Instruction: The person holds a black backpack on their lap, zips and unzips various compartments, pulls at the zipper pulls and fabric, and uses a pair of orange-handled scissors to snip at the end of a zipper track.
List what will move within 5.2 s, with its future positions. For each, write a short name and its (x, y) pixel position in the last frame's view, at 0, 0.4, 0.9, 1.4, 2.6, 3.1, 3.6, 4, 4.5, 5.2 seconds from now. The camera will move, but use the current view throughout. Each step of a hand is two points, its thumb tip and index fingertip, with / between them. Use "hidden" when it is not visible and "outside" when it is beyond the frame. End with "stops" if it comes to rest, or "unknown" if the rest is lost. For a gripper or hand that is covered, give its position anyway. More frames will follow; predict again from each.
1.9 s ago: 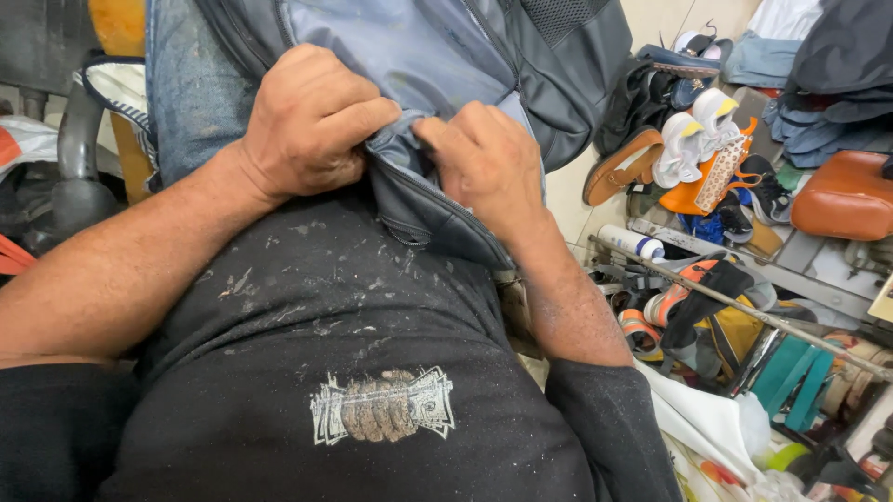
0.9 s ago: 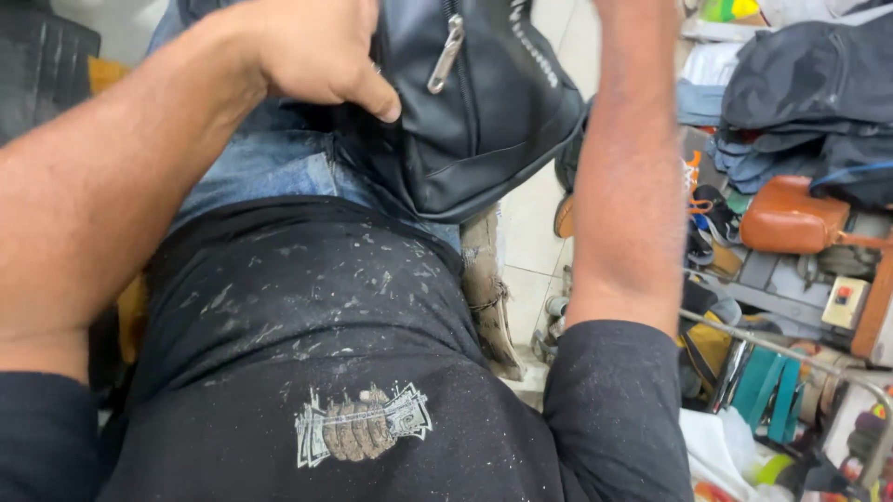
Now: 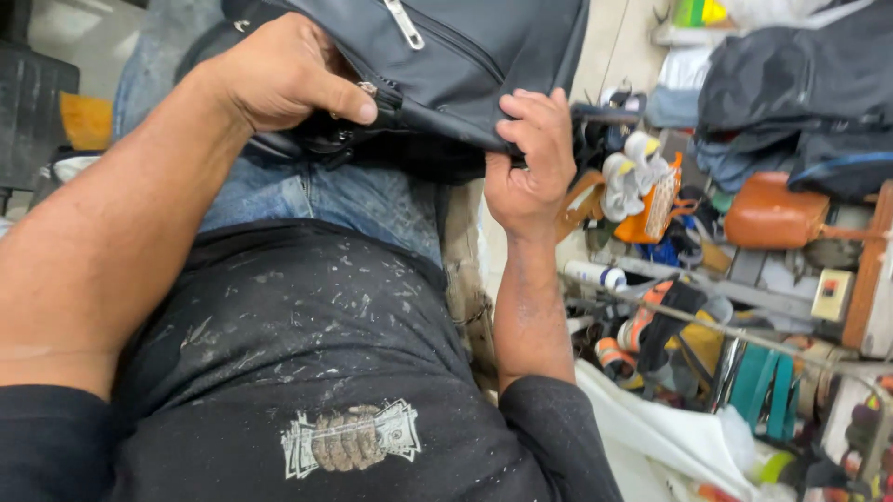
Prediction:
black backpack: (426, 70) (420, 89) (420, 85) (419, 88) (414, 96) (417, 103) (418, 106) (410, 107) (405, 105) (410, 112)
metal zipper slider with pull tab: (368, 88) (379, 104) (393, 86) (398, 93) (390, 113) (390, 120) (389, 125) (389, 130) (386, 128) (393, 141)
left hand: (372, 122)/(399, 69) (388, 151)/(387, 137) (370, 69)/(429, 52) (389, 114)/(408, 111) (388, 138)/(404, 124) (421, 154)/(419, 126) (417, 152)/(426, 117) (384, 152)/(379, 142) (380, 141)/(374, 132) (393, 150)/(349, 143)
right hand: (502, 131)/(503, 132) (496, 147)/(511, 144) (496, 137)/(522, 126) (483, 146)/(509, 144) (450, 175)/(474, 156) (438, 177)/(447, 175) (436, 176)/(443, 172) (442, 173)/(451, 173) (439, 173)/(449, 172) (437, 180)/(447, 181)

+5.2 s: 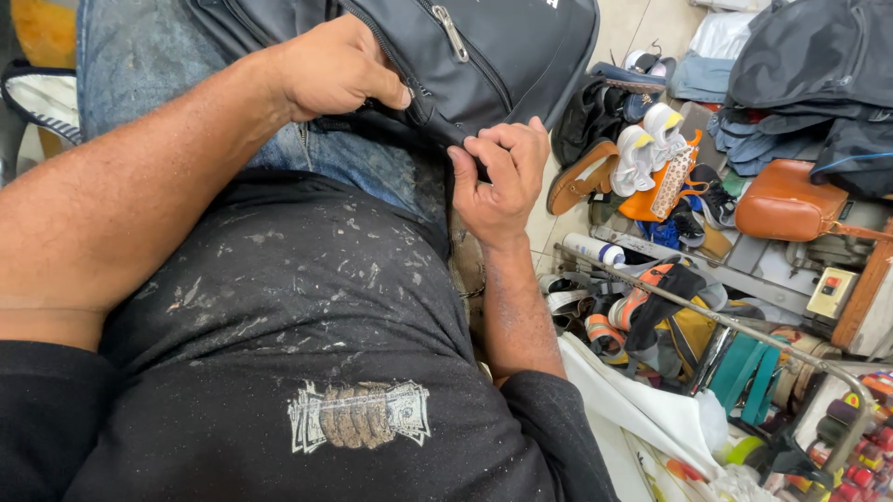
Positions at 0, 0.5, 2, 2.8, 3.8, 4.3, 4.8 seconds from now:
black backpack: (433, 59) (427, 77) (423, 92) (422, 78) stops
metal zipper slider with pull tab: (409, 92) (392, 100) (389, 116) (393, 111) (395, 111) (397, 111) (388, 116)
left hand: (408, 102)/(358, 90) (406, 134)/(397, 108) (385, 126)/(368, 113) (395, 125)/(401, 108) (395, 126)/(408, 110) (396, 127)/(397, 115) (376, 122)/(389, 107)
right hand: (457, 144)/(468, 146) (443, 156)/(458, 151) (463, 184)/(475, 183) (414, 157)/(432, 145) (427, 140)/(427, 147) (415, 138)/(420, 137) (417, 139)/(420, 137)

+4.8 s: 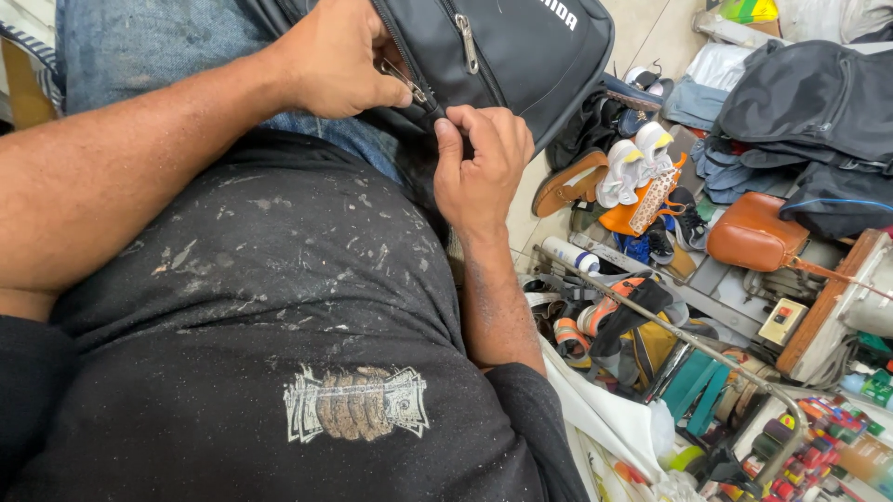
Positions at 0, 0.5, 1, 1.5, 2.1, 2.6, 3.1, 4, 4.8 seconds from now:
black backpack: (460, 63) (460, 65) (462, 67) (461, 69) (461, 70) (461, 69) (465, 70) (459, 68) (442, 21)
left hand: (401, 97)/(418, 83) (406, 93)/(402, 92) (405, 95)/(403, 91) (402, 94)/(407, 89) (400, 92)/(405, 90) (404, 95)/(403, 90) (399, 107)/(395, 101) (405, 104)/(400, 98) (386, 86)/(429, 58)
right hand: (445, 122)/(449, 120) (445, 124)/(448, 123) (445, 133)/(458, 120) (451, 146)/(469, 143) (450, 150)/(465, 147) (442, 148)/(462, 140) (444, 151)/(463, 144) (435, 143)/(457, 129) (413, 98)/(412, 87)

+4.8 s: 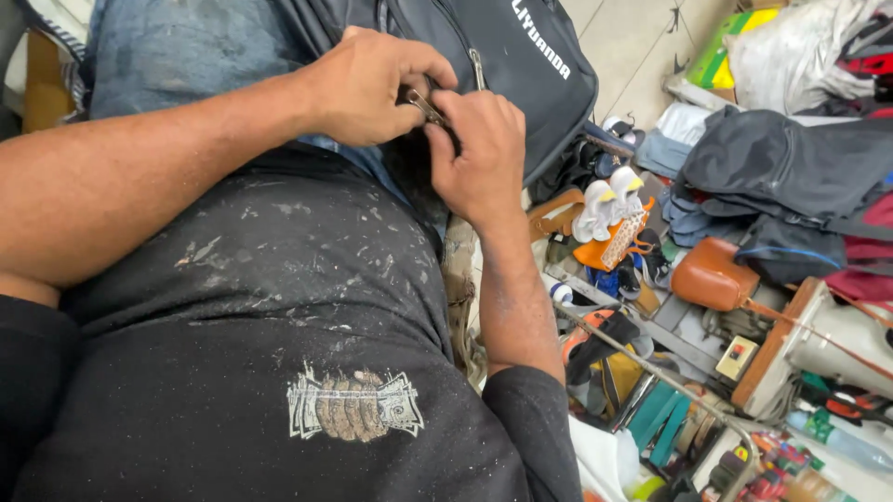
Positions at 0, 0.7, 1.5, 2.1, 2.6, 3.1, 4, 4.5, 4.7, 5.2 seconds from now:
black backpack: (467, 59) (460, 64) (445, 52) outside outside (512, 6) (439, 78) (427, 84) (424, 78) (426, 34)
metal zipper slider with pull tab: (426, 109) (458, 94) (493, 110) hidden hidden hidden hidden hidden hidden hidden
left hand: (409, 109)/(450, 89) (437, 116)/(445, 103) (416, 116)/(426, 100) (400, 124)/(412, 110) (389, 98)/(399, 82) outside outside outside outside outside
right hand: (435, 122)/(436, 112) (457, 101)/(468, 87) (500, 97)/(519, 93) unknown

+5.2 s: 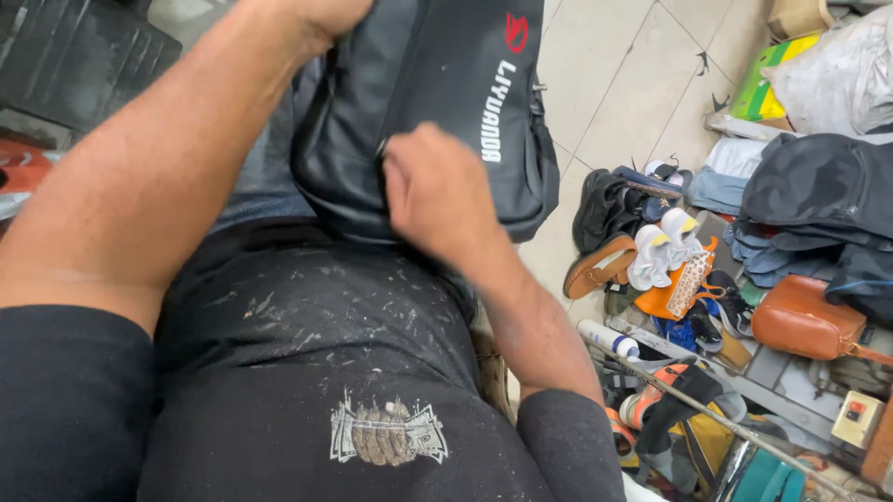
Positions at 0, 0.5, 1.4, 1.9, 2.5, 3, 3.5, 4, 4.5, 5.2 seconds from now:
black backpack: (426, 112) (426, 125) (438, 116) (445, 137) (443, 154) (472, 168) (511, 180) (494, 182) stops
left hand: (423, 10)/(432, 31) (418, 2)/(403, 3) (437, 32)/(444, 45) (399, 115)/(420, 63) (429, 149)/(443, 121) (489, 159)/(505, 97) (508, 200)/(509, 142) (482, 206)/(492, 174) (480, 205)/(484, 154) (492, 192)/(488, 160)
right hand: (398, 158)/(398, 153) (400, 132)/(404, 82) (344, 110)/(367, 116) (487, 159)/(489, 88) (511, 128)/(511, 84) (513, 160)/(550, 93) (548, 198)/(569, 148) (521, 197)/(545, 167) (520, 196)/(550, 176) (510, 193)/(541, 168)

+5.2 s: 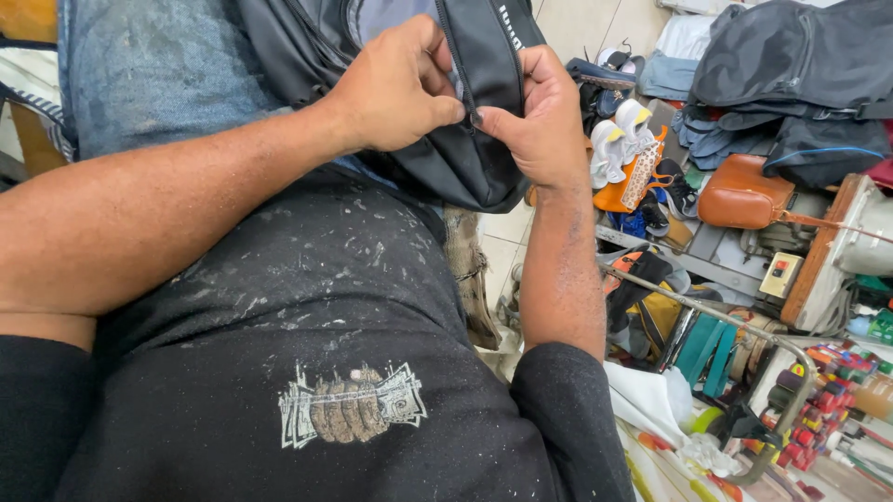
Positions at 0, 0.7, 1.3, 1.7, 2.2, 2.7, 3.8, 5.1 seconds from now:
left hand: (452, 113)/(443, 74) (441, 103)/(445, 72) (446, 107)/(445, 91) (447, 110)/(445, 94) (457, 103)/(443, 97) (453, 100)/(437, 91) (443, 131)/(455, 85) (441, 107)/(450, 72)
right hand: (473, 112)/(505, 78) (473, 110)/(506, 57) (472, 102)/(488, 79) (470, 106)/(478, 114) (465, 111)/(474, 123) (456, 118)/(465, 121) (453, 123)/(477, 100) (459, 113)/(468, 96)

